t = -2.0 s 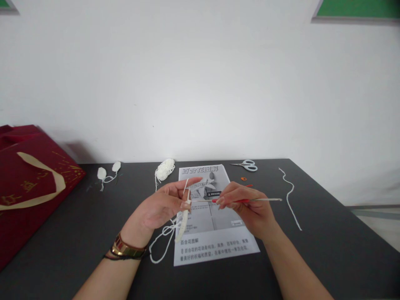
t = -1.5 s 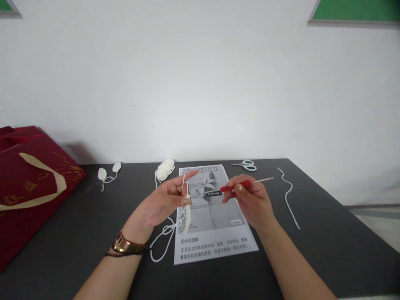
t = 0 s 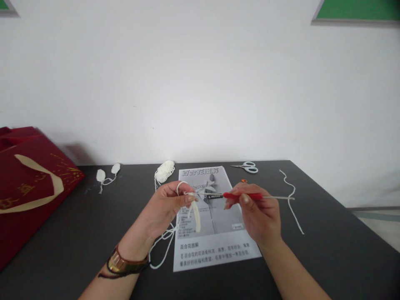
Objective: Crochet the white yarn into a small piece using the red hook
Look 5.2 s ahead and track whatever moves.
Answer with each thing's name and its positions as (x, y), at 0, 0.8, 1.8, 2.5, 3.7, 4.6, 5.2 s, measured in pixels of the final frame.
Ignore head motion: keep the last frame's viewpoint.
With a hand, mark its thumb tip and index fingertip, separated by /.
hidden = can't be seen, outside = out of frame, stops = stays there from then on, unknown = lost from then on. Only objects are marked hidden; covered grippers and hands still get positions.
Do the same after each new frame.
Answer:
red crochet hook: (239, 196) (238, 194) (236, 197) (218, 192) (214, 198) (220, 192) (218, 204)
white crocheted yarn piece: (196, 213) (197, 214) (200, 213) (202, 205) (199, 211) (200, 198) (202, 195)
left hand: (195, 198)/(193, 192) (195, 201)/(189, 167) (198, 198)/(196, 194) (199, 193)/(179, 162) (197, 200)/(194, 169) (199, 193)/(188, 163) (201, 191)/(183, 163)
right hand: (241, 196)/(236, 193) (240, 190)/(233, 191) (237, 196)/(232, 195) (220, 190)/(214, 187) (215, 193)/(211, 193) (217, 191)/(215, 188) (214, 202)/(207, 195)

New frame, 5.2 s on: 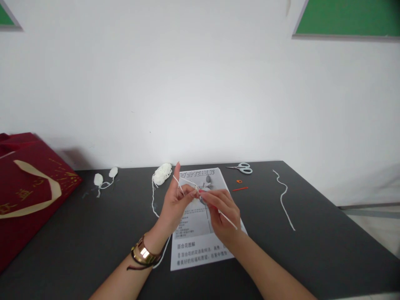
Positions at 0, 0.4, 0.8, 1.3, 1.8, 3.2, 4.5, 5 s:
red crochet hook: (211, 203) (210, 193) (216, 193) (222, 195) (227, 202) (216, 214) (213, 192) (215, 194)
white crocheted yarn piece: (197, 195) (192, 199) (190, 206) (188, 209) (188, 207) (191, 195) (200, 197) (197, 195)
left hand: (196, 191)/(179, 165) (189, 197)/(184, 165) (186, 204)/(187, 165) (184, 206)/(189, 168) (186, 202)/(187, 168) (188, 193)/(170, 159) (195, 195)/(181, 164) (196, 193)/(176, 166)
right hand: (208, 201)/(201, 194) (210, 195)/(206, 190) (218, 190)/(213, 192) (225, 191)/(220, 193) (223, 204)/(217, 202) (215, 217)/(204, 209) (214, 186)/(209, 187) (213, 195)/(209, 189)

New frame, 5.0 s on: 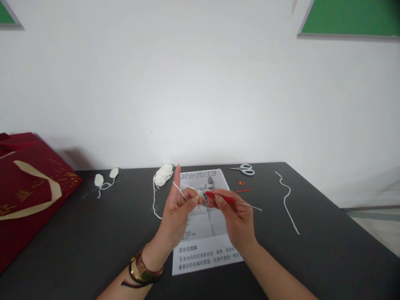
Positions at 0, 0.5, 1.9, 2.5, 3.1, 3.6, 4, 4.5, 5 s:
red crochet hook: (219, 197) (219, 211) (228, 200) (229, 197) (219, 192) (219, 192) (221, 193) (218, 213) (216, 201)
white crocheted yarn piece: (200, 197) (193, 205) (184, 206) (186, 209) (200, 208) (200, 208) (199, 205) (202, 202) (193, 207)
left hand: (198, 195)/(178, 168) (189, 202)/(191, 170) (179, 200)/(184, 168) (183, 205)/(191, 174) (201, 205)/(197, 173) (200, 205)/(188, 169) (199, 203)/(190, 170) (202, 201)/(186, 171) (189, 208)/(197, 175)
right hand: (216, 198)/(213, 192) (215, 211)/(208, 205) (230, 203)/(224, 199) (232, 194)/(226, 194) (222, 187)/(217, 187) (220, 187)/(215, 189) (221, 189)/(216, 190) (214, 212)/(206, 203) (217, 201)/(212, 199)

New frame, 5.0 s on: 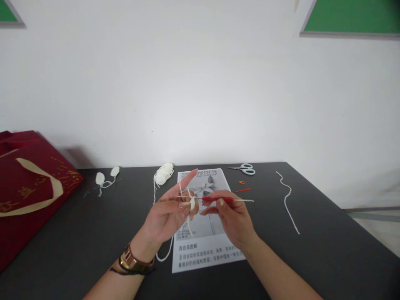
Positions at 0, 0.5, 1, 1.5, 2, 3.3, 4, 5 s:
red crochet hook: (215, 199) (222, 201) (229, 200) (229, 200) (231, 202) (233, 210) (212, 227) (224, 224)
white crocheted yarn piece: (192, 206) (194, 220) (192, 220) (191, 220) (191, 218) (188, 213) (190, 201) (190, 201)
left hand: (188, 206)/(196, 174) (189, 218)/(203, 182) (188, 219)/(201, 181) (188, 218)/(201, 182) (188, 216)/(200, 181) (190, 206)/(198, 179) (187, 200)/(187, 167) (187, 199)/(184, 166)
right hand: (216, 200)/(211, 197) (225, 195)/(218, 200) (233, 194)/(226, 199) (234, 195)/(227, 201) (234, 200)/(225, 205) (225, 214)/(217, 212) (205, 233)/(199, 229) (222, 223)/(210, 215)

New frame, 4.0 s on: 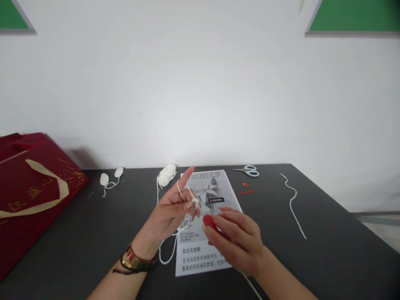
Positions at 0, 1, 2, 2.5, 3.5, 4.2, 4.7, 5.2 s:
red crochet hook: (217, 231) (231, 229) (223, 198) (223, 194) (224, 199) (226, 199) (226, 196) (218, 193)
white crocheted yarn piece: (196, 204) (195, 204) (203, 205) (203, 200) (189, 201) (184, 205) (189, 212) (196, 211)
left hand: (192, 203)/(192, 169) (193, 202)/(189, 169) (200, 205)/(198, 176) (202, 197)/(198, 176) (184, 199)/(192, 179) (181, 202)/(192, 185) (187, 211)/(190, 210) (199, 206)/(204, 203)
right hand: (211, 237)/(205, 233) (228, 228)/(217, 220) (226, 193)/(220, 193) (223, 191)/(219, 189) (224, 200)/(221, 196) (227, 199)/(223, 198) (228, 191)/(223, 192) (221, 189)/(216, 189)

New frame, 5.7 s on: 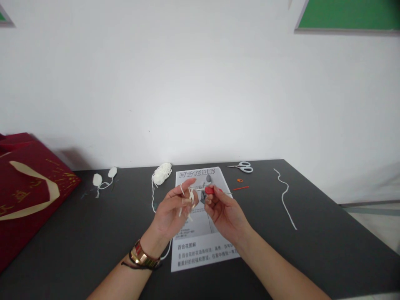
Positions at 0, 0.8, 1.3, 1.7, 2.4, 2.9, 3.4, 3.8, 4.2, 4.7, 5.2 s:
red crochet hook: (211, 191) (216, 191) (215, 193) (218, 196) (226, 197) (227, 198) (215, 195) (222, 195) (215, 194) (208, 196) (209, 198)
white crocheted yarn piece: (191, 197) (193, 201) (193, 206) (192, 212) (190, 214) (190, 213) (191, 211) (189, 212) (192, 209) (199, 207) (203, 215)
left hand: (190, 201)/(195, 181) (195, 204)/(198, 178) (189, 209)/(200, 182) (187, 215)/(203, 188) (182, 217)/(204, 191) (184, 215)/(204, 191) (186, 213)/(201, 188) (181, 214)/(201, 189) (187, 213)/(201, 187) (195, 207)/(200, 181) (199, 200)/(199, 178)
right hand: (215, 187)/(211, 186) (219, 187)/(214, 187) (217, 186)/(212, 188) (221, 190)/(216, 193) (228, 191)/(222, 195) (228, 194)/(222, 197) (219, 188)/(215, 190) (225, 190)/(222, 194) (219, 189)/(214, 191) (204, 201)/(203, 192) (206, 195)/(202, 195)

